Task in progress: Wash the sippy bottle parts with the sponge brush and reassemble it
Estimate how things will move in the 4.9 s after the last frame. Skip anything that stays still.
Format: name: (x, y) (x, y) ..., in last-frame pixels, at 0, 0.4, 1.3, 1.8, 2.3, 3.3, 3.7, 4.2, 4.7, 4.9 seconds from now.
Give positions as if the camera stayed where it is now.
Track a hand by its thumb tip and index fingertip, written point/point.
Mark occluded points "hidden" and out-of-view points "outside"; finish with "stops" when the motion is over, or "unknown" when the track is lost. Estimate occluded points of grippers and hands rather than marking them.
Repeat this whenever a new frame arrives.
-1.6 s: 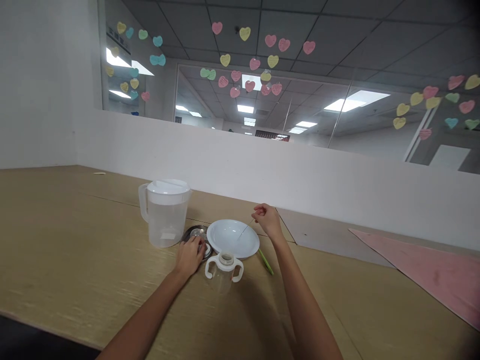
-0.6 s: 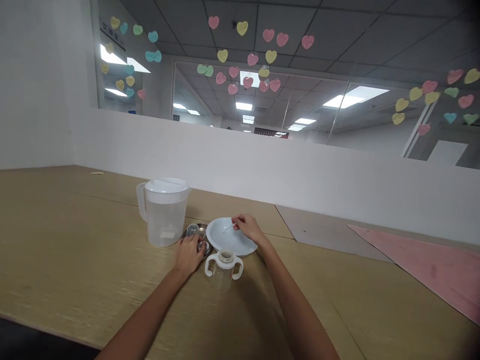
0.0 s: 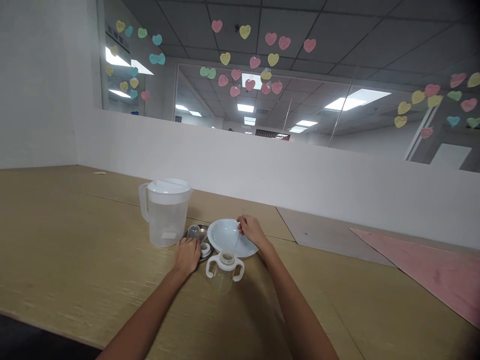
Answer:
thin wire straw brush: (238, 237) (238, 237) (235, 223) hidden hidden hidden hidden (231, 217) (224, 225) (223, 225)
clear weighted straw with round disc: hidden hidden (199, 222) (209, 237) (207, 240) (213, 241) stops
left hand: (199, 242)/(200, 247) (193, 250)/(197, 245) (189, 229)/(195, 225) (207, 236)/(212, 234) (209, 237)/(211, 235) (219, 247)/(224, 241) (219, 242)/(223, 243) stops
right hand: (240, 218)/(237, 224) (240, 219)/(236, 224) (233, 217)/(229, 224) (212, 232)/(215, 242) (207, 251)/(207, 244) (215, 239)/(224, 242) (216, 240)/(224, 242) (231, 213)/(224, 213) (223, 220)/(216, 224) (223, 219)/(216, 222)

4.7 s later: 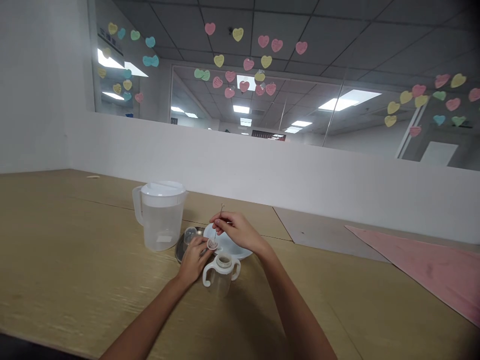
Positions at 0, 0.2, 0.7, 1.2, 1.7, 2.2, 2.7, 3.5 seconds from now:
right hand: (217, 221)/(211, 226) (218, 221)/(211, 224) (218, 218)/(211, 219) (225, 216)/(217, 220) (222, 216)/(213, 219) (218, 218)/(210, 221) (224, 214)/(218, 219) (215, 234)/(209, 241)

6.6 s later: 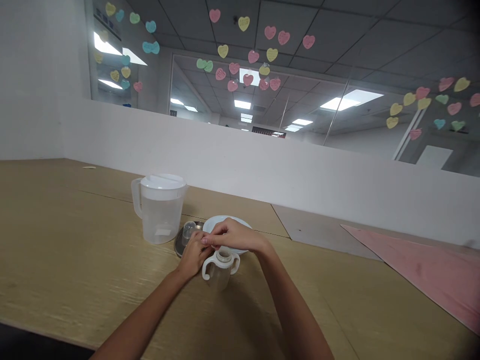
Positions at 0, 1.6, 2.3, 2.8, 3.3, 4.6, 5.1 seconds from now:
right hand: (205, 244)/(219, 250) (207, 242)/(205, 247) (209, 243)/(207, 247) (209, 246)/(210, 251) (210, 249)/(208, 250) (204, 243)/(207, 251) (204, 247)/(203, 241)

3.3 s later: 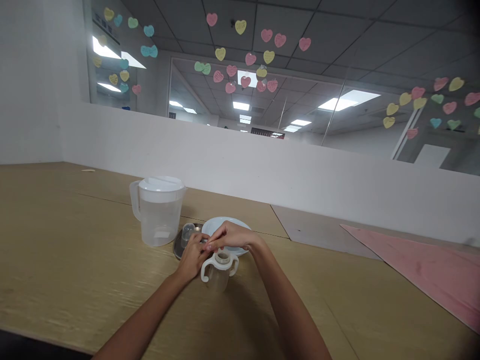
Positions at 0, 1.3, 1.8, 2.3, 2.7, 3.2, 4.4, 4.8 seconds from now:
thin wire straw brush: hidden hidden hidden hidden hidden hidden (215, 220) (238, 202)
left hand: (213, 246)/(216, 250) (212, 244)/(215, 246) (212, 244)/(216, 239) (211, 245)/(216, 248) stops
right hand: (209, 251)/(207, 252) (202, 245)/(206, 253) (202, 249)/(201, 243) (203, 253)/(203, 241) (212, 247)/(214, 239) (212, 243)/(215, 245) (222, 208)/(218, 212) (258, 190)/(255, 192)

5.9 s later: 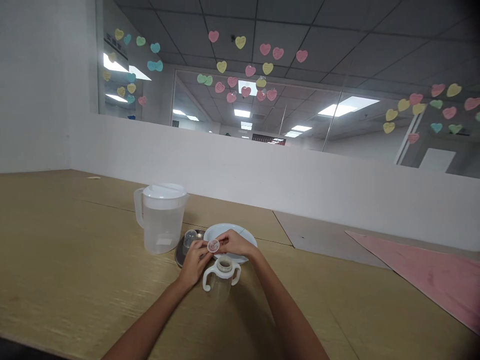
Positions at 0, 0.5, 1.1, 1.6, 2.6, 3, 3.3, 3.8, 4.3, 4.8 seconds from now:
clear weighted straw with round disc: (214, 246) (232, 243) (232, 237) (231, 231) (224, 274) stops
white screw collar with nipple: hidden (203, 255) (203, 255) (204, 253) (208, 237) (214, 242) (214, 242) (214, 238) (212, 238) (225, 228)
left hand: (215, 250)/(218, 253) (198, 248)/(205, 239) (198, 252)/(202, 251) (198, 251)/(201, 250) (201, 242)/(202, 237) (205, 244)/(206, 240) (204, 243)/(206, 242) (210, 251)/(210, 234) (210, 248)/(205, 246) (207, 245)/(207, 241)
right hand: (214, 253)/(211, 250) (234, 249)/(232, 249) (226, 256)/(223, 259) (230, 215)/(224, 216) (217, 241)/(212, 228) (211, 255)/(204, 238) (212, 258)/(204, 237) (211, 253)/(205, 234) (209, 254)/(205, 235) (217, 234)/(221, 224)

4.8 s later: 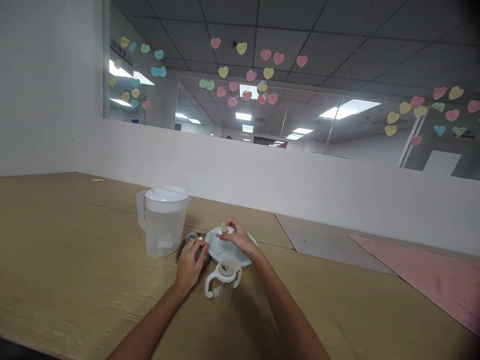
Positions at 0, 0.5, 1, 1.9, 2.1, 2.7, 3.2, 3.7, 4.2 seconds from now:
white screw collar with nipple: (226, 231) (235, 258) (227, 266) (232, 267) stops
left hand: (207, 248)/(208, 244) (207, 247)/(210, 253) (207, 252)/(209, 264) (225, 283)/(220, 274) (224, 283)/(220, 276) (224, 276)/(217, 273) (225, 285)/(226, 267) (226, 284)/(225, 268) (228, 286)/(219, 281)
right hand: (218, 237)/(222, 228) (245, 266)/(235, 253) (229, 271)/(221, 261) (227, 270)/(226, 243) (227, 267)/(224, 245) (221, 270)/(224, 241) (218, 266)/(223, 248) stops

